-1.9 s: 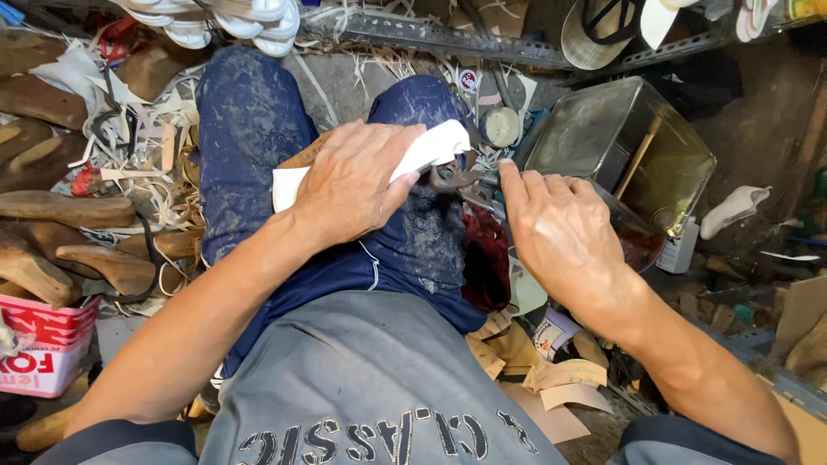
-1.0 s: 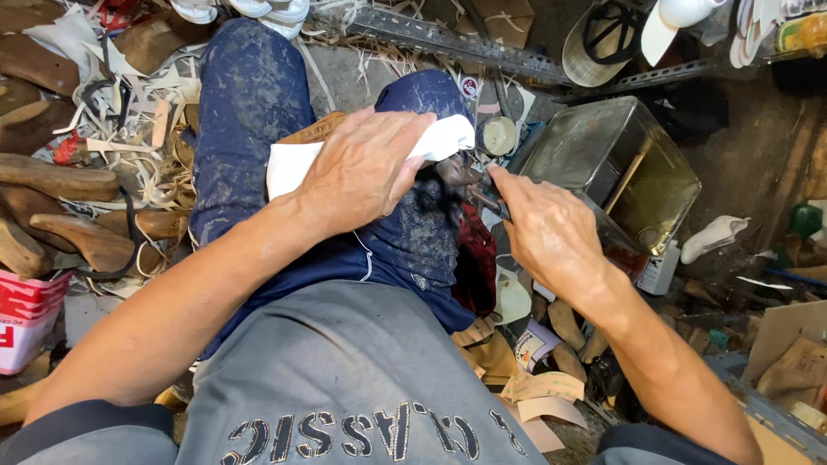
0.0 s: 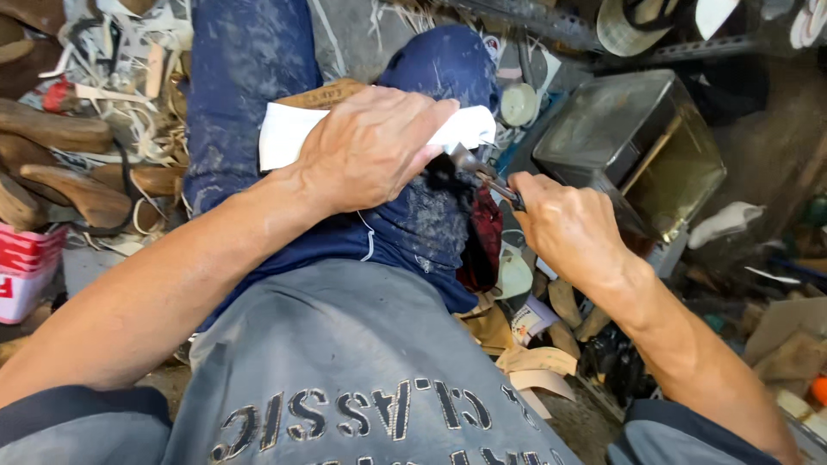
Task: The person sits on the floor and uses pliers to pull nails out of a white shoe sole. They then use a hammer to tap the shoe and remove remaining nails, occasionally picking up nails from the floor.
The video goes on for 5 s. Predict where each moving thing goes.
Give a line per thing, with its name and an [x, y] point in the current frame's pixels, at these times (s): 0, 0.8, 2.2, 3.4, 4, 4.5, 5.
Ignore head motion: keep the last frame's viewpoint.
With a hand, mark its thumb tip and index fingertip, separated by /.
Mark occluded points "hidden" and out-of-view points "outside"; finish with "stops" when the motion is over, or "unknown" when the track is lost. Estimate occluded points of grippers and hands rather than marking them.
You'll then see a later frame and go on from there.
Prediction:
white shoe on a wooden last: [375, 127] [387, 130] [400, 136] [367, 125] [378, 120] [382, 120] [381, 127]
metal pincer pliers with dark handles: [498, 185] [517, 162] [484, 195] [424, 265] stops
cobbler's hammer with wooden handle: hidden hidden hidden hidden [639, 157] [537, 165] [525, 164]
left hand: [433, 150]/[454, 107] [449, 143]/[465, 101] [470, 146]/[477, 114] [466, 124]/[453, 103] [431, 122]/[457, 72] [439, 128]/[465, 83] [437, 130]/[468, 84]
right hand: [519, 214]/[524, 194] [516, 186]/[526, 174] [486, 215]/[493, 200] outside [632, 163]/[608, 125] [511, 158]/[495, 163] [501, 155]/[487, 169]

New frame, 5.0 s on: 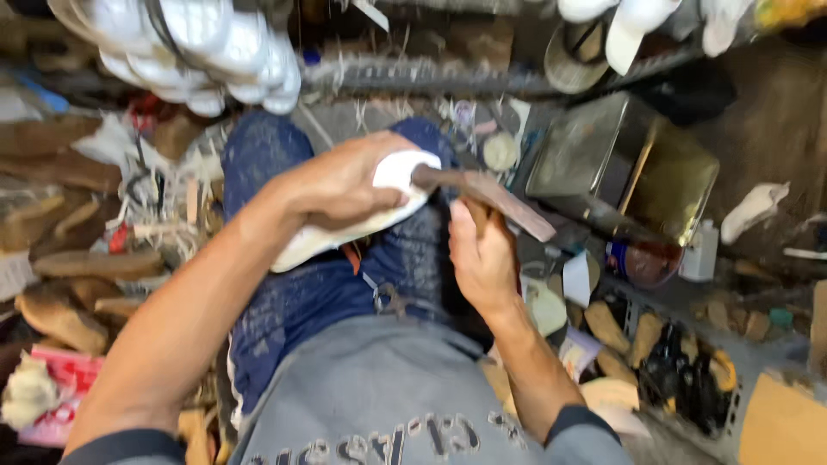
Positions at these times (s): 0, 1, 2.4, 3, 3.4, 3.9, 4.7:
white shoe on a wooden last: [355, 211] [349, 221] [363, 258] [350, 206] [347, 202] [382, 241] [350, 243]
cobbler's hammer with wooden handle: [481, 211] [533, 231] [549, 234] [451, 233] [534, 202] [495, 140] outside
left hand: [400, 203]/[418, 160] [411, 240]/[398, 193] [361, 295]/[344, 238] [357, 239]/[311, 187] [350, 235]/[308, 183] [392, 286]/[353, 198] [308, 200]/[363, 176]
right hand: [457, 209]/[453, 222] [511, 221]/[510, 209] [533, 229]/[524, 232] [424, 216]/[401, 184] [518, 196]/[508, 198] [495, 136]/[495, 97] [419, 3]/outside

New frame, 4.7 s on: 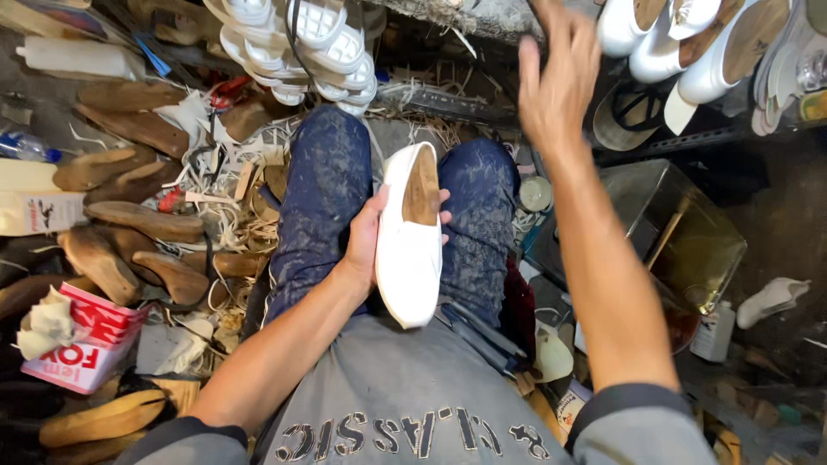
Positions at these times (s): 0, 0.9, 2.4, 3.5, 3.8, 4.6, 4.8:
white shoe on a wooden last: [411, 235] [403, 223] [402, 173] [413, 147] [414, 146] [372, 125] [374, 129]
metal pincer pliers with dark handles: [468, 336] [468, 336] [481, 274] [474, 179] [482, 175] [454, 234] [444, 226]
cobbler's hammer with wooden handle: [548, 15] hidden [564, 32] stops
left hand: [386, 187]/[434, 179] [364, 182]/[422, 188] [403, 187]/[411, 132] [403, 143]/[419, 116] [413, 144]/[427, 119] [331, 98]/[326, 59] [327, 111]/[322, 60]
right hand: [529, 39]/outside [491, 202]/[500, 176] [464, 289]/[448, 283] [481, 202]/[483, 232] [490, 202]/[483, 228] [450, 251]/[436, 247] [438, 243]/[433, 242]

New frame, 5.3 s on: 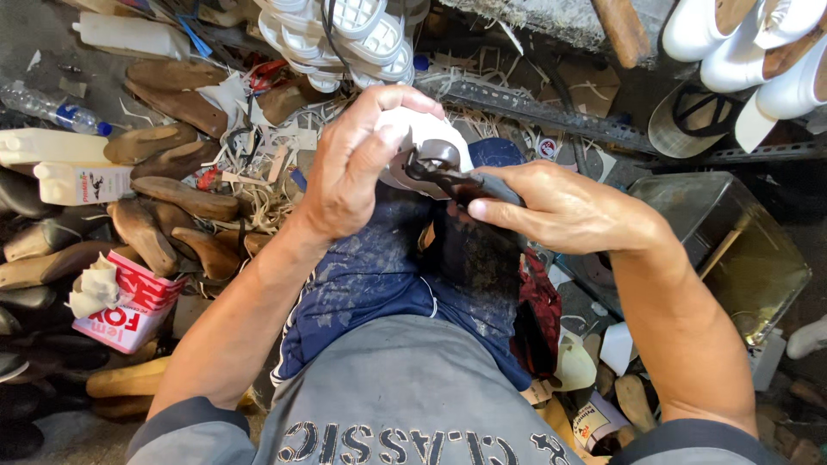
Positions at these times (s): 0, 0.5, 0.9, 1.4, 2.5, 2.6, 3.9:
white shoe on a wooden last: [416, 149] [423, 143] [485, 185] [479, 204] [454, 187] [460, 197] [467, 224]
metal pincer pliers with dark handles: [472, 183] [504, 189] [581, 252] [553, 295] [485, 298] [501, 310] [516, 325]
left hand: [389, 129]/[428, 107] [412, 143]/[438, 121] [488, 233]/[528, 187] [477, 241]/[517, 202] [450, 215]/[467, 168] [451, 231]/[477, 187] [476, 279]/[499, 237]
right hand: [475, 208]/[465, 212] [510, 222]/[489, 218] [620, 275]/[588, 229] [554, 341]/[549, 296] [488, 326]/[440, 295] [502, 347]/[454, 313] [501, 329]/[487, 329]

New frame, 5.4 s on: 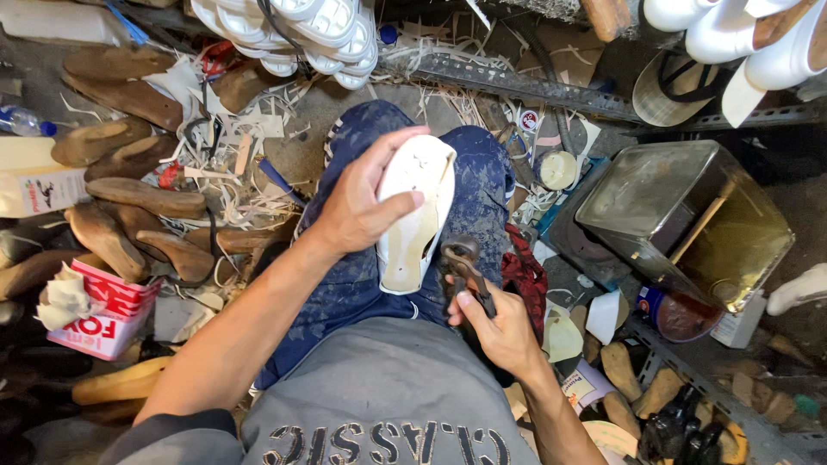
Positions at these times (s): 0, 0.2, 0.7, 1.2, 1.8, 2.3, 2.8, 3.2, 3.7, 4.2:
white shoe on a wooden last: [413, 211] [465, 221] [461, 264] [457, 230] [450, 226] [443, 233] [409, 216] [407, 212] [418, 217] [413, 206]
metal pincer pliers with dark handles: [470, 282] [518, 292] [540, 306] [511, 307] [502, 264] [554, 259] [466, 273] [465, 283] [473, 284] [478, 283]
left hand: [419, 200]/[425, 136] [462, 238]/[482, 178] [488, 296]/[512, 244] [450, 244]/[472, 193] [444, 228]/[478, 172] [472, 243]/[493, 185] [415, 195]/[417, 155] [409, 178]/[400, 159] [402, 176]/[407, 149] [388, 146]/[395, 151]
right hand: [463, 295]/[453, 298] [519, 318]/[515, 283] [567, 345]/[565, 316] [526, 338]/[522, 306] [510, 291]/[496, 270] [563, 302]/[576, 291] [465, 293]/[458, 302] [456, 295]/[446, 312] [462, 291]/[450, 298] [469, 291]/[456, 311]

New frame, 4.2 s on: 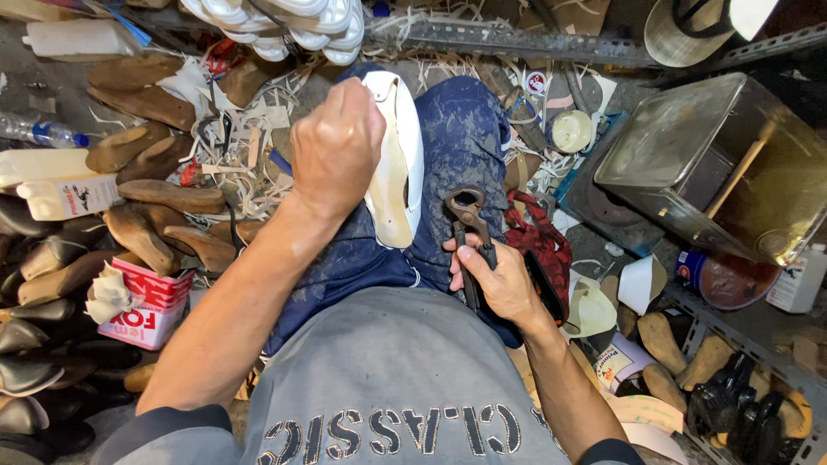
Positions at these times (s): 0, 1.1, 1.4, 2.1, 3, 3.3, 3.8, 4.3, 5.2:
white shoe on a wooden last: [392, 159] [446, 192] [444, 195] [434, 185] [411, 154] [382, 165] [390, 168] [396, 168] [348, 123]
metal pincer pliers with dark handles: [472, 239] [525, 236] [530, 232] [516, 222] [524, 263] [481, 255] [463, 259] [468, 260] [400, 248]
left hand: [358, 98]/[366, 102] [464, 204]/[482, 153] [478, 215]/[487, 159] [456, 202]/[474, 146] [413, 166]/[412, 104] [388, 149]/[383, 117] [381, 124]/[385, 123] [399, 173]/[407, 99] [362, 156]/[354, 89]
right hand: [462, 246]/[452, 270] [539, 267]/[542, 224] [555, 277]/[561, 253] [551, 259]/[536, 216] [531, 292]/[535, 273] [476, 276]/[473, 273] [463, 283]/[455, 275] [463, 285]/[463, 257] [398, 280]/[358, 250]

